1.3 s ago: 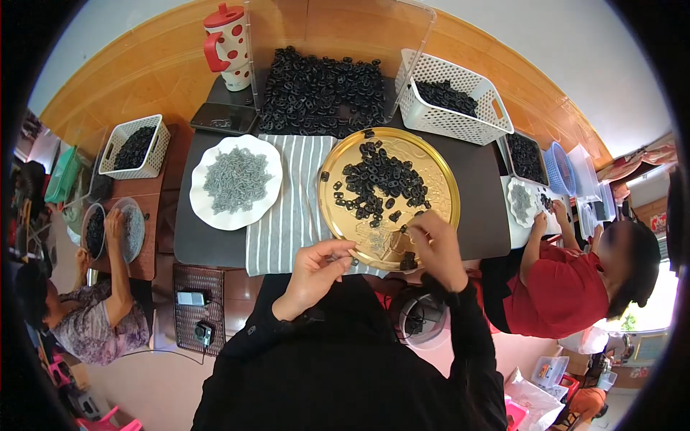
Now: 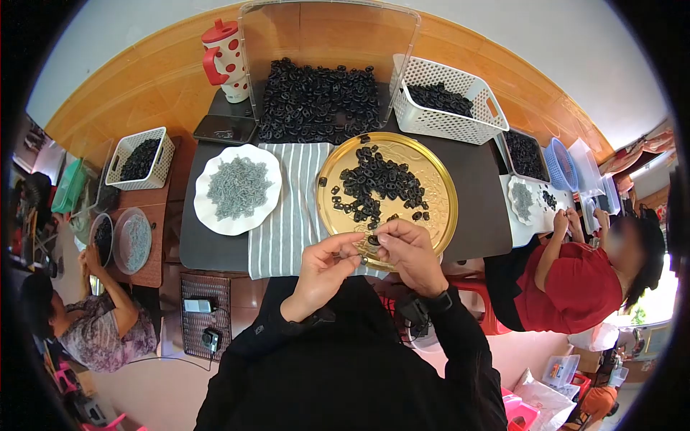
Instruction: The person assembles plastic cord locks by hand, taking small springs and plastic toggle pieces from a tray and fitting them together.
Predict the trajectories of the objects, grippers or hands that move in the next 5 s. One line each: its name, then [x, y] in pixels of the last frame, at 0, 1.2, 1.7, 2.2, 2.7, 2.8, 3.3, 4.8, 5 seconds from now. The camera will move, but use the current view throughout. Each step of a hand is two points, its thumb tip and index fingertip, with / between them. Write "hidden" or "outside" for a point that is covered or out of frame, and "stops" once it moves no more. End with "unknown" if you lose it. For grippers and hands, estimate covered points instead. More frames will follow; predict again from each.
black plastic cord lock: [373, 240] [363, 249] [361, 251] [365, 255] [367, 261] [367, 260] [381, 245] hidden hidden
left hand: [357, 260]/[365, 236] [355, 258]/[361, 239] [354, 258]/[359, 240] [358, 263]/[363, 245] [361, 267]/[365, 252] [361, 267]/[365, 252] [355, 261]/[357, 237] [348, 263]/[353, 251] [349, 260]/[354, 248]
right hand: [383, 235]/[378, 233] [372, 246]/[369, 245] [364, 262]/[364, 245] [368, 266]/[369, 245] [370, 266]/[374, 252] [371, 265]/[375, 251] [398, 235]/[393, 230] [398, 209]/[397, 206] [394, 210]/[395, 205]

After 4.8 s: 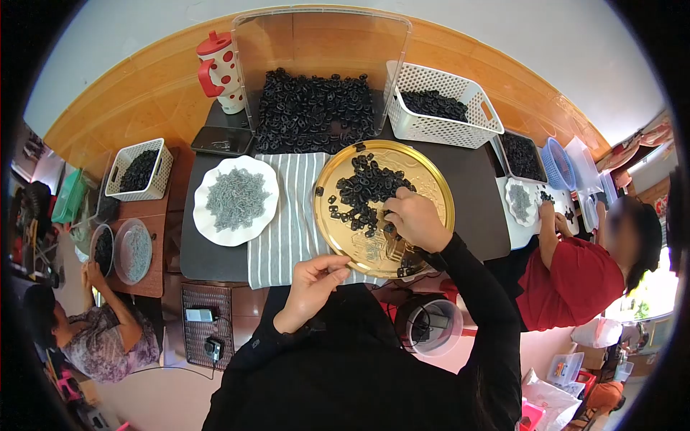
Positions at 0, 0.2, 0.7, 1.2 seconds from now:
left hand: [345, 272]/[350, 259] [346, 268]/[351, 257] [354, 254]/[357, 246] [362, 246]/[367, 240]

